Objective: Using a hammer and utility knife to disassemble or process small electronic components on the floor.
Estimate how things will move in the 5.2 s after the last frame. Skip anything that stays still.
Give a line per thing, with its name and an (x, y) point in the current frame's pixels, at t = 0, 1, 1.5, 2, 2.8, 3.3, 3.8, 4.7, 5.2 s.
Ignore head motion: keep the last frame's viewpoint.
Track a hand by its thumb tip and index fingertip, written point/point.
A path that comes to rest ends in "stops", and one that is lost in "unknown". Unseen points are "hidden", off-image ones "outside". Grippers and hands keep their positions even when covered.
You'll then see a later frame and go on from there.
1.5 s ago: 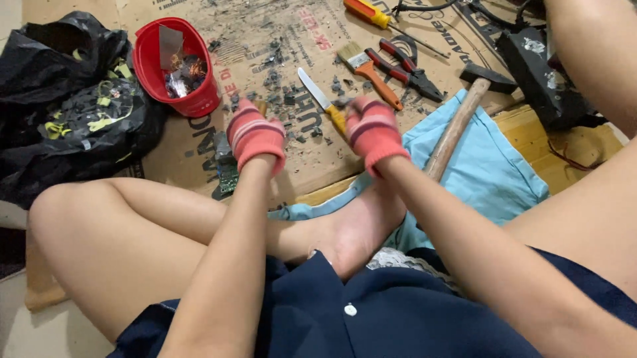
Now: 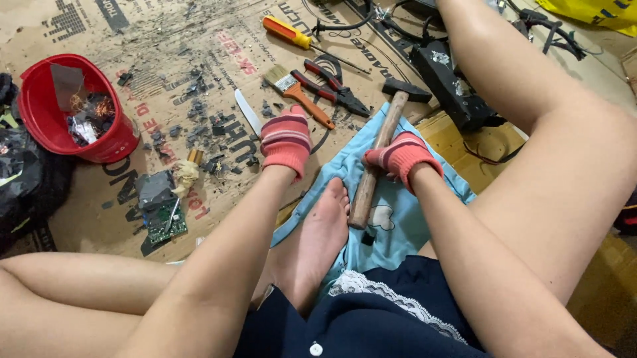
wooden-handled hammer: (380, 149) (384, 141) (339, 129) (283, 163) (259, 122) (255, 134) (243, 109) (255, 91) (243, 113)
small copper coil component with yellow tape: hidden hidden hidden (167, 129) (210, 110) stops
left hand: (295, 132)/(295, 110) (304, 137)/(292, 121) (265, 124)/(258, 120) (174, 139)/(171, 136) (218, 118)/(215, 117) (214, 119)/(217, 114) (215, 117)/(217, 112) (218, 117)/(219, 111) (221, 118)/(222, 114)
right hand: (367, 161)/(380, 165) (381, 129)/(385, 131) (328, 147)/(323, 105) (279, 176)/(267, 141) (254, 135)/(250, 96) (263, 153)/(241, 117) (255, 126)/(222, 76) (253, 103)/(233, 50) (253, 125)/(220, 79)

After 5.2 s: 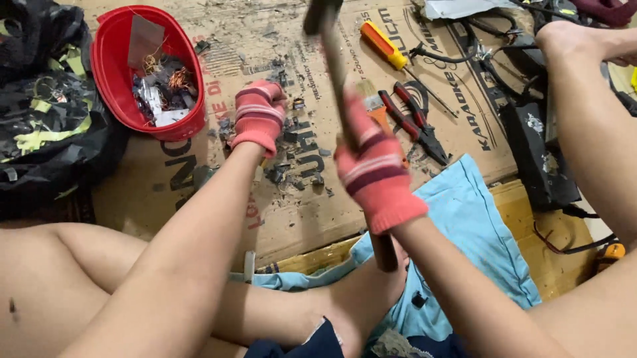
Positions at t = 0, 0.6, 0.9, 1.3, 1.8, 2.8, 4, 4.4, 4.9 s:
wooden-handled hammer: (350, 124) (341, 144) (376, 116) (365, 129) (370, 175) (401, 194) stops
small copper coil component with yellow tape: (298, 103) (298, 103) (298, 103) (298, 103) (298, 103) (369, 129) (375, 146) (382, 142) (355, 143)
left hand: (283, 99)/(285, 94) (282, 97)/(282, 92) (280, 97)/(280, 92) (279, 96)/(279, 92) (272, 136)/(275, 126) (313, 180)/(310, 176) (320, 213)/(310, 195) (400, 167)/(392, 159) (365, 146)/(383, 150)
right hand: (351, 140)/(348, 80) (334, 158)/(320, 117) (371, 113)/(377, 48) (343, 133)/(344, 88) (354, 168)/(361, 124) (387, 148)/(378, 135) (403, 154)/(388, 155) (418, 152)/(396, 151) (383, 160)/(373, 156)

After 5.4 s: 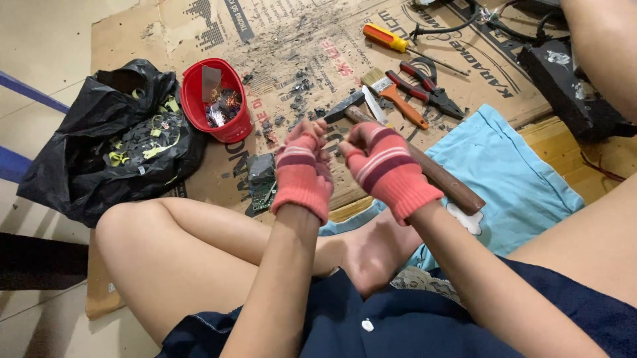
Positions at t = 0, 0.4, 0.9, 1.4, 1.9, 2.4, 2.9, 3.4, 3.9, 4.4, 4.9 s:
small copper coil component with yellow tape: (349, 147) (332, 162) (361, 127) (355, 124) (364, 139) (354, 127) (352, 137) (371, 169) (365, 169) (357, 168) (356, 177)
left hand: (307, 119)/(310, 113) (289, 140)/(293, 130) (310, 122)/(323, 127) (354, 129)/(350, 126) (363, 148)/(366, 139) (356, 128)/(354, 126) (348, 135)/(355, 128) (373, 177)/(371, 169) (334, 131)/(337, 133) (349, 167)/(363, 167) (349, 174)/(360, 182)
right hand: (345, 147)/(346, 143) (335, 168)/(333, 164) (357, 135)/(359, 125) (354, 130)/(354, 113) (376, 119)/(376, 119) (396, 99)/(396, 100) (406, 104)/(404, 103) (409, 96)/(403, 103) (397, 98)/(403, 98) (431, 83)/(442, 82) (441, 87)/(449, 81)

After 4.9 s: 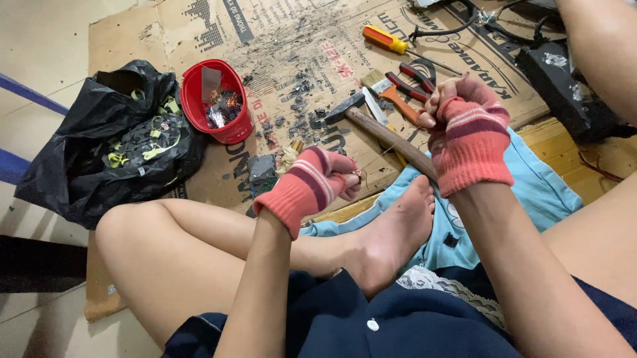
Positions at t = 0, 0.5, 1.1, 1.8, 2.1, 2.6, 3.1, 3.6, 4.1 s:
small copper coil component with yellow tape: (356, 176) (356, 159) (344, 150) (359, 158) (363, 143) (367, 134) (364, 141) (364, 135) (369, 158)
left hand: (349, 173)/(361, 180) (351, 172)/(360, 167) (342, 164)/(345, 151) (347, 168)/(358, 157) (360, 153)/(366, 144) (382, 125)/(365, 135) (367, 155)/(366, 152) (379, 136)/(369, 134) (370, 164)/(371, 159)
right hand: (441, 86)/(449, 80) (453, 81)/(456, 75) (361, 152)/(360, 168) (367, 135)/(369, 142) (379, 126)/(378, 132) (387, 117)/(386, 128) (387, 125)/(383, 132) (384, 121)/(382, 128) (398, 140)/(391, 134)

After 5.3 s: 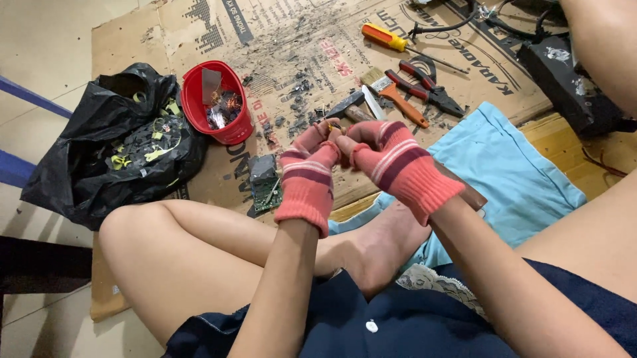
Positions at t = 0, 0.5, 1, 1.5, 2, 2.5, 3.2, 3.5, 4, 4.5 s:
small copper coil component with yellow tape: (333, 128) (330, 132) (338, 141) (296, 137) (291, 132) (309, 163) (325, 166) (323, 165) (302, 166) (280, 163)
left hand: (338, 135)/(334, 120) (332, 137)/(331, 130) (340, 150)/(338, 132) (306, 141)/(299, 127) (297, 138)/(292, 126) (305, 169)/(311, 161) (326, 173)/(330, 162) (323, 173)/(328, 162) (303, 173)/(304, 159) (280, 169)/(282, 160)
right hand: (344, 138)/(346, 154) (360, 142)/(350, 154) (376, 130)/(364, 132) (377, 140)/(362, 144) (394, 131)/(378, 131) (408, 116)/(395, 120) (338, 157)/(339, 156) (333, 164)/(339, 158) (359, 136)/(359, 136) (341, 125)/(340, 125)

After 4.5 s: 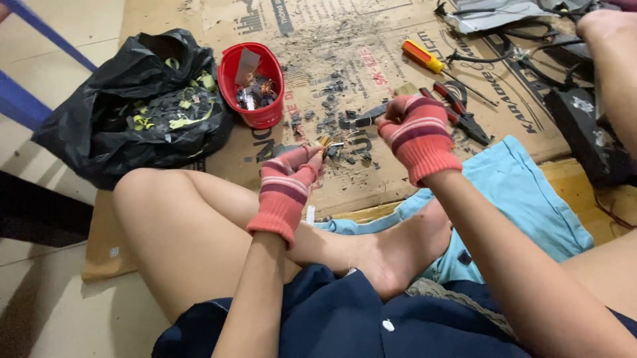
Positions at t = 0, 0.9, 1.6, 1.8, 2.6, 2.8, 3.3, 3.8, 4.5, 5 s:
small copper coil component with yellow tape: (321, 151) (347, 144) (334, 159) (303, 141) (334, 160) (343, 154) (334, 146) (345, 152) (368, 157) (372, 162)
left hand: (322, 157)/(324, 149) (346, 152)/(349, 140) (332, 166)/(336, 151) (309, 147)/(306, 134) (331, 164)/(336, 156) (341, 156)/(344, 149) (334, 149)/(333, 142) (342, 159)/(342, 153) (366, 162)/(364, 160) (369, 168)/(359, 163)
right hand: (384, 127)/(381, 127) (376, 147)/(369, 159) (404, 142)/(393, 137) (392, 181)/(373, 180) (365, 172)/(371, 131) (360, 159)/(352, 153) (368, 170)/(354, 166) (385, 158)/(367, 151) (390, 162)/(370, 157) (389, 158)/(378, 162)

